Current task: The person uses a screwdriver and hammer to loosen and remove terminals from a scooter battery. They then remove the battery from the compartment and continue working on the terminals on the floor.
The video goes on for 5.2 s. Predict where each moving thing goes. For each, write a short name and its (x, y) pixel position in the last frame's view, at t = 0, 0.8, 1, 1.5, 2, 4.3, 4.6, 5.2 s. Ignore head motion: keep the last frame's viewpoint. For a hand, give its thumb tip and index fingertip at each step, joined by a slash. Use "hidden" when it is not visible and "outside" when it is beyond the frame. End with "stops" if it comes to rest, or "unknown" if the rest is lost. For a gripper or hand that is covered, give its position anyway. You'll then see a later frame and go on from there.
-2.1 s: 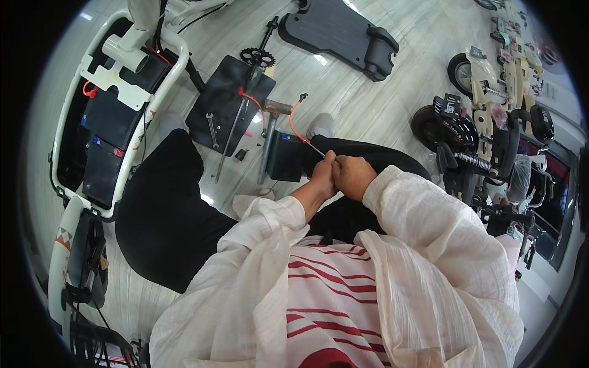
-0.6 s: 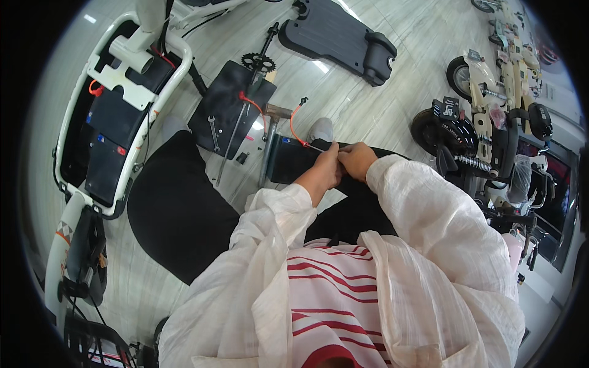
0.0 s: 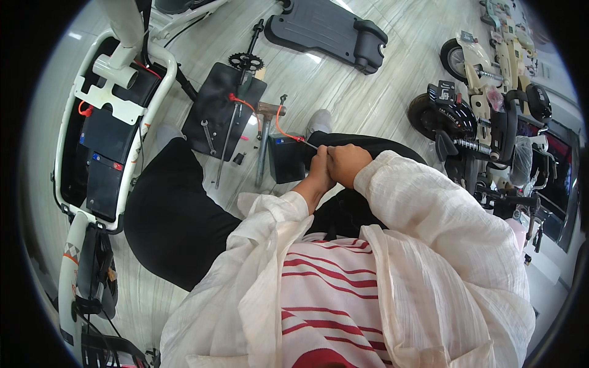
yellow and black handled screwdriver: (322, 152) (322, 154) (321, 152) (321, 153) hidden (336, 155) stops
metal-handled hammer: (265, 135) (265, 135) (265, 135) (265, 135) (261, 137) (364, 189) (379, 189) (377, 190)
left hand: (326, 146)/(335, 152) (325, 150)/(335, 155) (324, 147)/(332, 154) (343, 171)/(340, 147) (308, 195)/(301, 176) (346, 162)/(341, 151) (343, 158)/(340, 144) (345, 160)/(341, 148)
right hand: (330, 159)/(336, 162) (332, 166)/(336, 162) (330, 157)/(333, 162) (325, 127)/(347, 116) (263, 153)/(262, 147) (362, 213)/(359, 222) (376, 213)/(371, 225) (371, 210)/(367, 221)

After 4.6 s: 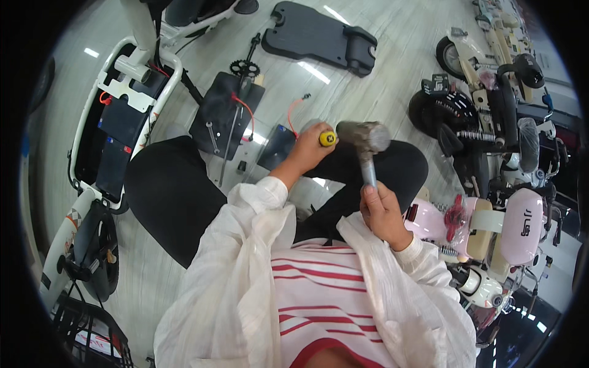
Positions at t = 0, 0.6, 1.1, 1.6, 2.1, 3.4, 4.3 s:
yellow and black handled screwdriver: (326, 139) (326, 138) (327, 138) (324, 147) (326, 139) hidden (303, 135)
metal-handled hammer: (367, 163) (366, 165) (335, 77) (301, 94) (307, 98) stops
left hand: (335, 144)/(330, 130) (336, 145)/(331, 134) (338, 142)/(330, 133) (339, 154)/(333, 143) (333, 146)/(327, 129) (234, 156)/(231, 152) (250, 145)/(251, 145)
right hand: (365, 186)/(363, 202) (361, 184)/(359, 199) (349, 96)/(354, 91) (312, 109)/(313, 101) (317, 134)/(326, 125) (300, 132)/(302, 131) (309, 135)/(307, 133)

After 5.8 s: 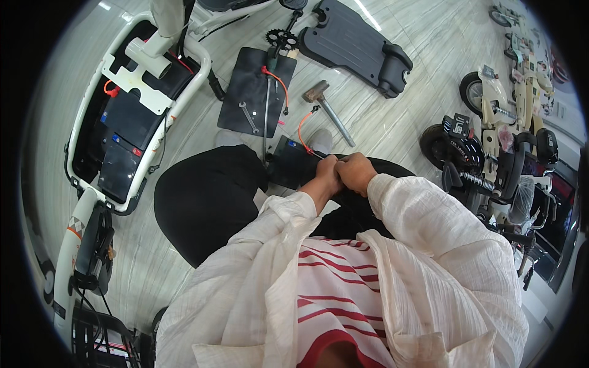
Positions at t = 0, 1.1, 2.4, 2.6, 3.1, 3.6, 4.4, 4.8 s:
yellow and black handled screwdriver: (329, 161) (334, 166) hidden hidden hidden (317, 168) (323, 167) (326, 163)
left hand: (337, 158)/(339, 160) (335, 153)/(340, 159) (320, 159)/(327, 168) (317, 162)/(323, 170) (309, 159)/(314, 169) (320, 164)/(326, 173) (324, 164)/(330, 172) (326, 155)/(334, 162)
right hand: (338, 163)/(339, 169) (339, 166)/(339, 176) (317, 184)/(319, 180) (310, 167)/(308, 169) (303, 161)/(300, 162) (326, 172)/(324, 176) (330, 173)/(329, 177) (335, 174)/(341, 171)

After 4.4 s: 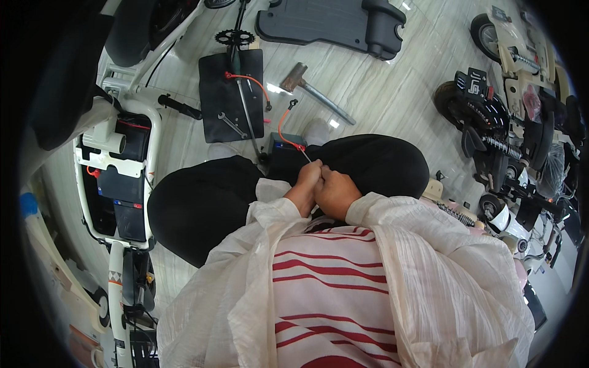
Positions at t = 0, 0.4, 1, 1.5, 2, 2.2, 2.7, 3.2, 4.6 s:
yellow and black handled screwdriver: (315, 167) (319, 160) (285, 186) (283, 234) (296, 229) (292, 229) (366, 168) (412, 124) (365, 158)
left hand: (319, 158)/(327, 166) (321, 147)/(330, 154) (237, 169)/(243, 146) (255, 267)/(247, 256) (249, 269)/(258, 258) (243, 264)/(253, 255) (228, 216)/(234, 209) (284, 181)/(284, 172) (296, 163)/(302, 145)
right hand: (318, 179)/(321, 179) (324, 177)/(332, 170) (311, 213)/(308, 191) (292, 224)/(293, 211) (301, 210)/(304, 200) (298, 214)/(300, 201) (359, 201)/(359, 188) (409, 162)/(409, 143) (382, 183)/(391, 169)

